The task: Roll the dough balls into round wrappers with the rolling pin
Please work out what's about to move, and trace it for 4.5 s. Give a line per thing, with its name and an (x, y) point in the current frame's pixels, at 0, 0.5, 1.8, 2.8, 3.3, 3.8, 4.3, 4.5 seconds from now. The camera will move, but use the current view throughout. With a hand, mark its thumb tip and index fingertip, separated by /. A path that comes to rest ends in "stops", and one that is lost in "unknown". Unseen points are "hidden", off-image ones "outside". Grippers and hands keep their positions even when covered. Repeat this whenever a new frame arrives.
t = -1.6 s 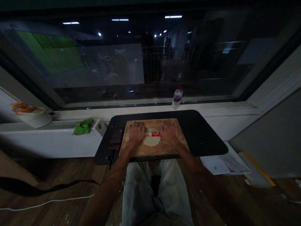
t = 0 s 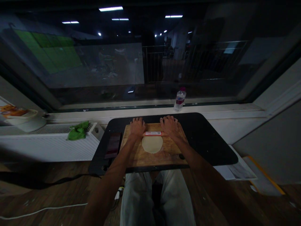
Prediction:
wooden rolling pin with red label: (153, 133) (154, 136) (155, 140) (154, 146) (155, 147) (155, 147) (156, 126) (157, 128)
left hand: (143, 121)/(143, 120) (143, 127)/(142, 127) (143, 135)/(144, 134) (143, 145)/(145, 138) (143, 148)/(146, 141) (143, 148)/(146, 140) (149, 145)/(147, 134) (153, 145)/(152, 134)
right hand: (162, 119)/(163, 120) (161, 124)/(164, 125) (162, 132)/(164, 129) (165, 142)/(165, 135) (166, 146)/(165, 137) (165, 149)/(163, 140) (169, 136)/(167, 130) (169, 137)/(167, 130)

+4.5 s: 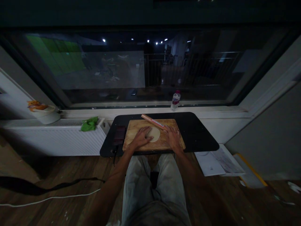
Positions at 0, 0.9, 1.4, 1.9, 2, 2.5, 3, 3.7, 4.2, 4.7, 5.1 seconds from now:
left hand: (152, 137)/(152, 128) (155, 139)/(153, 129) (155, 138)/(151, 129) (154, 139)/(152, 130) (154, 139)/(151, 129) (156, 137)/(153, 129) (158, 136)/(153, 128) (158, 136)/(156, 128) (158, 137)/(158, 131) (158, 137)/(158, 132) (155, 141)/(156, 130)

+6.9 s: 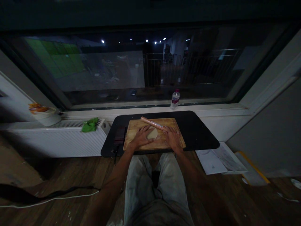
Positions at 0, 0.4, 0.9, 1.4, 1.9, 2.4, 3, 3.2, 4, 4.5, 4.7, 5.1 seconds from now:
left hand: (154, 139)/(154, 129) (158, 136)/(154, 128) (159, 135)/(158, 128) (159, 135)/(158, 128) (158, 137)/(156, 128) (157, 138)/(156, 128) (159, 135)/(154, 127) (159, 137)/(159, 129) (156, 139)/(160, 133) (156, 139)/(160, 134) (156, 139)/(159, 135) (159, 136)/(158, 129)

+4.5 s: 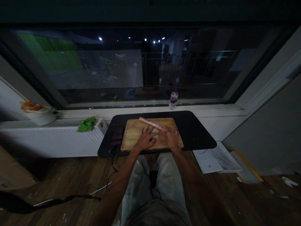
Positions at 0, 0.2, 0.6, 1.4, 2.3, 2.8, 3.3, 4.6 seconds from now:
left hand: (154, 139)/(158, 134) (154, 139)/(158, 135) (157, 136)/(156, 129) (158, 134)/(155, 128) (156, 132)/(154, 128) (157, 133)/(156, 130) (157, 134)/(156, 132) (156, 134)/(151, 128)

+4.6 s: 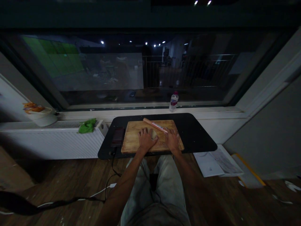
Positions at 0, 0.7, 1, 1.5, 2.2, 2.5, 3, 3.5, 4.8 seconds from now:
wooden rolling pin with red label: (157, 126) (157, 126) (156, 126) (154, 128) (152, 134) (153, 136) (153, 140) (153, 140) (152, 132)
left hand: (157, 136)/(152, 130) (155, 138)/(150, 128) (153, 141)/(149, 128) (146, 133)/(142, 126) (143, 131)/(146, 124) (144, 131)/(144, 125) (144, 137)/(144, 132) (144, 136)/(145, 130) (145, 118)/(145, 116)
right hand: (166, 133)/(165, 128) (166, 133)/(165, 128) (166, 133)/(164, 128) (164, 133)/(162, 128) (160, 129)/(159, 127) (160, 130)/(161, 125) (163, 135)/(164, 130) (163, 136)/(164, 130) (159, 119)/(160, 117)

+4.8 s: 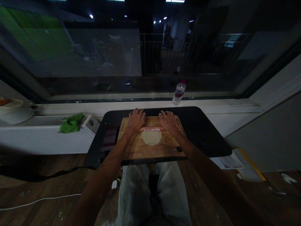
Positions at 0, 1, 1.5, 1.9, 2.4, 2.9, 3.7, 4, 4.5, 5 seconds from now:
wooden rolling pin with red label: (152, 129) (153, 135) (154, 137) (153, 133) (152, 130) (151, 128) (152, 129) (152, 132) (153, 135) (153, 141)
left hand: (144, 113)/(144, 110) (142, 130)/(141, 123) (142, 134)/(141, 125) (142, 128)/(141, 120) (142, 120)/(141, 115) (142, 115)/(142, 113) (143, 119)/(141, 119) (143, 124)/(141, 123) (144, 133)/(143, 129) (145, 140)/(146, 133)
right hand: (161, 114)/(162, 112) (163, 128)/(163, 120) (164, 132)/(167, 123) unknown

